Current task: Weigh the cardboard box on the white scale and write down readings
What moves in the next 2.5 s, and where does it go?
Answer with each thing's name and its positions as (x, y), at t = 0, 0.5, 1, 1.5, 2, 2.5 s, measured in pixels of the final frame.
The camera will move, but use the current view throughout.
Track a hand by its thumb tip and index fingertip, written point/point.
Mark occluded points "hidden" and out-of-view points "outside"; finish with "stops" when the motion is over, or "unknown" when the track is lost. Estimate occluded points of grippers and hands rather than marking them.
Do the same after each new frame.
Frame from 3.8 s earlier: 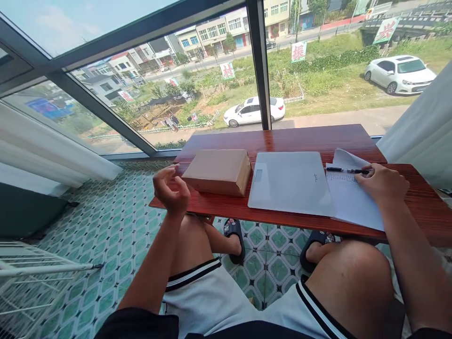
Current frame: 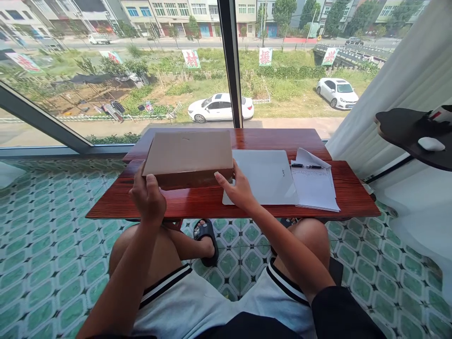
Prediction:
brown cardboard box: (189, 158) (222, 150) (255, 149) (268, 156) (270, 160) (269, 161)
left hand: (151, 176)/(148, 160) (180, 168)/(178, 154) unknown
right hand: (215, 173)/(225, 152) (261, 158)/(254, 151) (299, 150)/(284, 154) (309, 157)/(294, 160) stops

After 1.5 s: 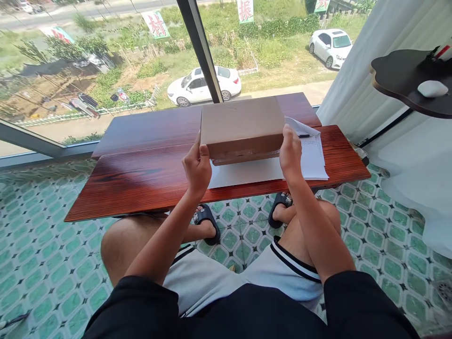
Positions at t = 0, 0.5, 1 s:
left hand: (204, 143)/(208, 135) (210, 143)/(217, 146) (210, 146)/(216, 140)

